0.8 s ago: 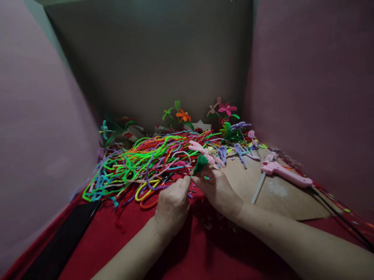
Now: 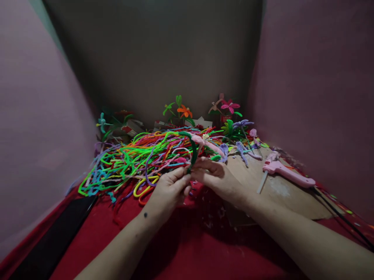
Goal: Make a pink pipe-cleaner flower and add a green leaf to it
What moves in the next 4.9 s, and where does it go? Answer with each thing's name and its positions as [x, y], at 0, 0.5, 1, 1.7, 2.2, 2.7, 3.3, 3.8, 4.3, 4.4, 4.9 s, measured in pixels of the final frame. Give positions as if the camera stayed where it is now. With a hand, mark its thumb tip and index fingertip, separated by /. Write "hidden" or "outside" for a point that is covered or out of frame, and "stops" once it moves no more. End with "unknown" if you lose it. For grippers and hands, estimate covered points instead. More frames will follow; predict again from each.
pink pipe-cleaner flower with green leaf: [198, 149] [202, 153] [202, 151] [205, 147] [206, 147] [208, 148] [208, 151] [205, 150] [204, 151] [207, 153] [201, 149]
left hand: [194, 175]/[194, 179] [195, 193]/[199, 202] [195, 187]/[198, 198] [195, 174]/[195, 182] unknown
right hand: [192, 176]/[188, 173] [199, 186]/[192, 175] [199, 183]/[196, 176] [198, 174]/[195, 168] [198, 173]/[196, 167] [197, 171]/[195, 166] [194, 172]/[189, 166] [195, 175]/[188, 170] [194, 176]/[191, 170] [194, 176]/[190, 171] [193, 174]/[187, 171]

